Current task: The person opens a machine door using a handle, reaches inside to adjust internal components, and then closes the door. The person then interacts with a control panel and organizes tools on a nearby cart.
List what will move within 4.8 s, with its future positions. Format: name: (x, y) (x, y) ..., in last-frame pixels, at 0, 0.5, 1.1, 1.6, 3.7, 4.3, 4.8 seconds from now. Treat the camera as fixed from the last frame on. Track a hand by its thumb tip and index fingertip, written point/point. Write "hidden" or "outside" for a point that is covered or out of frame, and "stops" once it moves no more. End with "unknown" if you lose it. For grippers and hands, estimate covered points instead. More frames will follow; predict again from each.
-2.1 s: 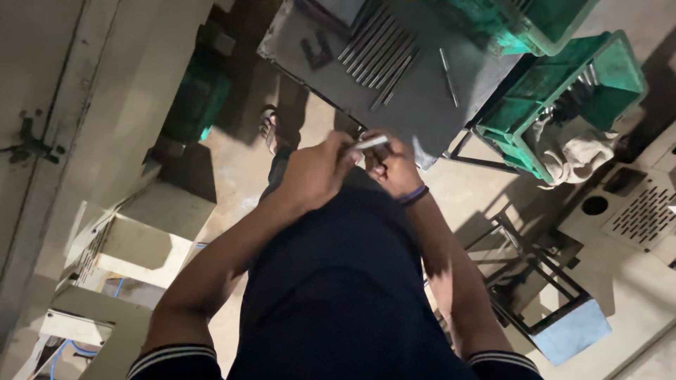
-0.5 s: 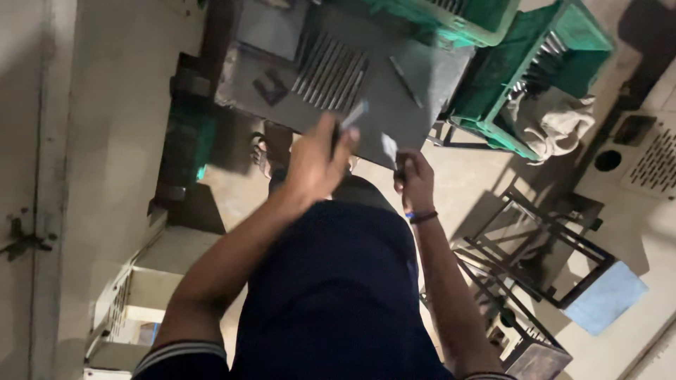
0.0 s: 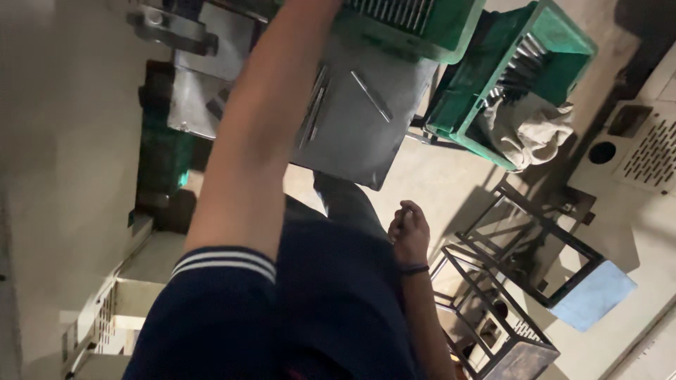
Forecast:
polished steel rod: (371, 95) (371, 95) (387, 107) (337, 271) hidden hidden (271, 187)
small dark metal gauge: (405, 216) (415, 206) (423, 163) (341, 197) hidden hidden hidden
right hand: (409, 211)/(404, 203) (418, 199)/(413, 191) (425, 167)/(424, 155) (340, 200)/(336, 187) (343, 234)/(342, 224) (341, 231)/(341, 222) (334, 226)/(324, 219)

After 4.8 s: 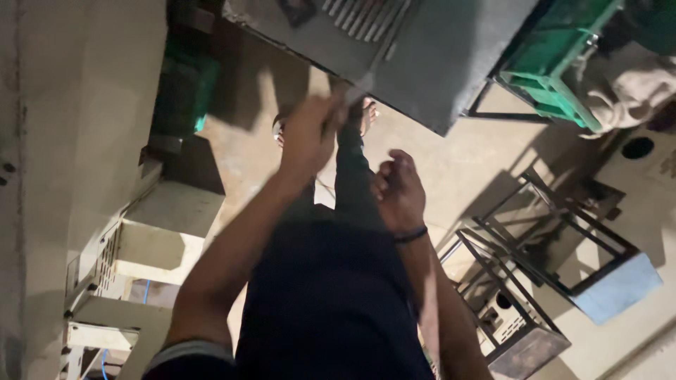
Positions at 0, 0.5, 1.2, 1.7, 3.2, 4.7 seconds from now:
polished steel rod: (357, 93) (348, 195) (333, 200) (316, 159) (300, 84) (300, 128)
small dark metal gauge: hidden (348, 178) (330, 186) (312, 145) (358, 36) (302, 113)
left hand: (338, 113)/(341, 94) (327, 209)/(331, 193) (318, 206)/(319, 201) (320, 181)/(305, 161) (279, 92)/(275, 79) (285, 151)/(281, 138)
right hand: (407, 161)/(394, 154) (354, 169)/(340, 167) (328, 174)/(321, 176) (312, 136)/(306, 142) (346, 41)/(354, 29) (302, 112)/(294, 109)

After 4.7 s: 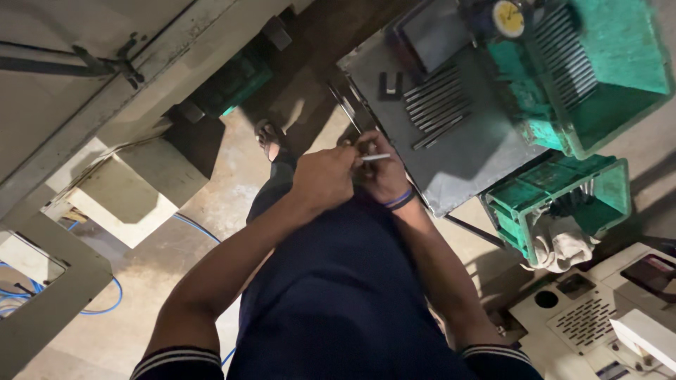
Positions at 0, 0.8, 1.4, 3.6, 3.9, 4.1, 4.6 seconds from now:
polished steel rod: (371, 158) (371, 160) (335, 126) hidden hidden hidden hidden
small dark metal gauge: (367, 149) (366, 150) (390, 85) hidden hidden hidden hidden
left hand: (352, 168)/(352, 158) (361, 166)/(349, 161) (339, 138)/(332, 130) unknown
right hand: (368, 148)/(363, 143) (372, 140)/(362, 141) (383, 93)/(393, 81) (581, 48)/(594, 43) (172, 98)/(158, 66) (84, 71)/(59, 27) outside

